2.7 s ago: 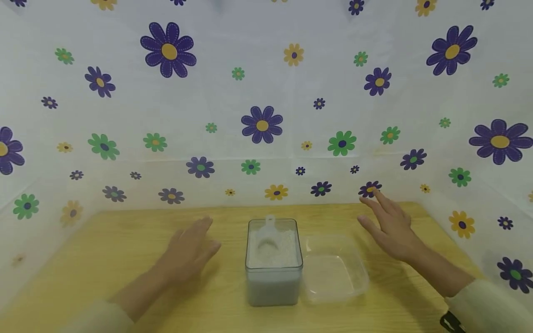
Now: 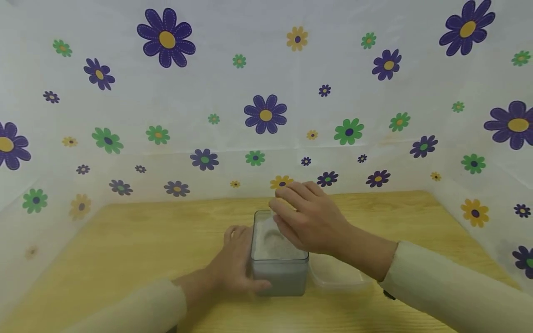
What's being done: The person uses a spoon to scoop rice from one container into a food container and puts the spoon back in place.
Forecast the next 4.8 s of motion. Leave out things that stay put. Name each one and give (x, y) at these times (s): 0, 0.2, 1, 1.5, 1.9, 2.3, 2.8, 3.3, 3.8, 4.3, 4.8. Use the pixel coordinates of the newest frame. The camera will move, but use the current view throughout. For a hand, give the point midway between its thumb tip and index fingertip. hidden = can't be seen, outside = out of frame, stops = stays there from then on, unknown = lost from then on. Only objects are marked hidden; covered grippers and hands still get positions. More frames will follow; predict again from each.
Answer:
translucent plastic scoop: (273, 231) (274, 234) (277, 237) (278, 238) (278, 239) (281, 234) (285, 229) (285, 229) (282, 226) (285, 222) (310, 210)
right hand: (266, 207) (260, 210) (264, 217) (266, 220) (268, 220) (271, 215) (285, 209) (288, 209) (291, 210) (300, 208) (324, 200)

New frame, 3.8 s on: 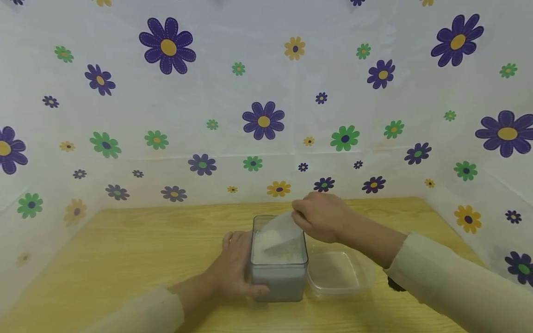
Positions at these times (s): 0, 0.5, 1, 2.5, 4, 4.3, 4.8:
translucent plastic scoop: (279, 230) (283, 227) (307, 215) (335, 245) (329, 236) (326, 204) (297, 220)
right hand: (289, 215) (297, 212) (321, 205) (344, 232) (337, 219) (337, 195) (308, 206)

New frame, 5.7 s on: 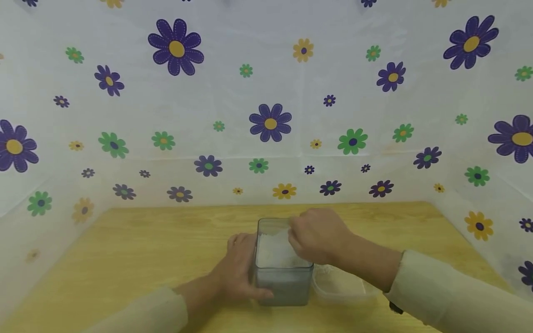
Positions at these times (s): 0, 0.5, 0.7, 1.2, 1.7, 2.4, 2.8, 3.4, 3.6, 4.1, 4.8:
translucent plastic scoop: (281, 243) (285, 245) (284, 245) (284, 242) (286, 238) (311, 226) (350, 221) (382, 239) (383, 238) (384, 235) (314, 229)
right hand: (288, 229) (295, 231) (297, 230) (299, 229) (303, 227) (326, 218) (363, 216) (391, 229) (393, 228) (388, 224) (326, 211)

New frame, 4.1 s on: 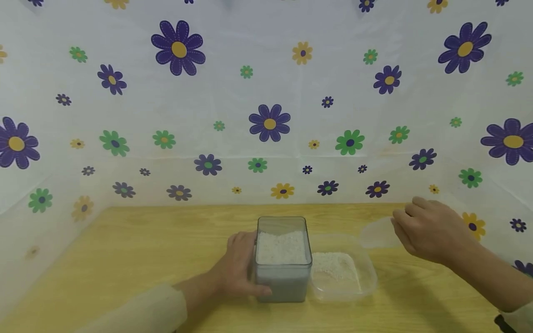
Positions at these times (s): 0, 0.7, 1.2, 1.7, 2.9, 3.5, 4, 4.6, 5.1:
translucent plastic scoop: (380, 233) (311, 226) (288, 241) (282, 243) (281, 241) (298, 226) (338, 224) (337, 262) (342, 256)
right hand: (384, 222) (323, 209) (294, 218) (286, 225) (292, 227) (312, 215) (348, 215) (344, 246) (346, 233)

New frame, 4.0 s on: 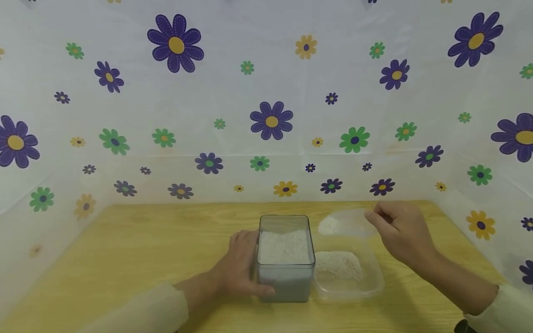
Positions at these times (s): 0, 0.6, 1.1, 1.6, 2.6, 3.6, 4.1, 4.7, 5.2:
translucent plastic scoop: (346, 224) (346, 263) (352, 258) (326, 215) (280, 245) (282, 245) (284, 243) (300, 231) (343, 225)
right hand: (356, 215) (352, 245) (356, 235) (335, 200) (276, 221) (282, 230) (292, 230) (313, 219) (351, 216)

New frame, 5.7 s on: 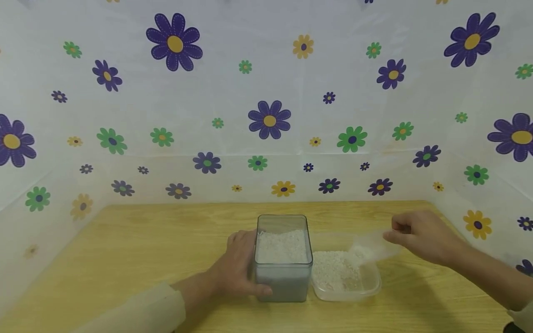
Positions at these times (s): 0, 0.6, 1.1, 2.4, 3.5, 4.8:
translucent plastic scoop: (374, 248) (387, 249) (380, 235) (282, 245) (290, 232) (355, 249)
right hand: (377, 231) (390, 230) (382, 222) (286, 228) (303, 222) (364, 239)

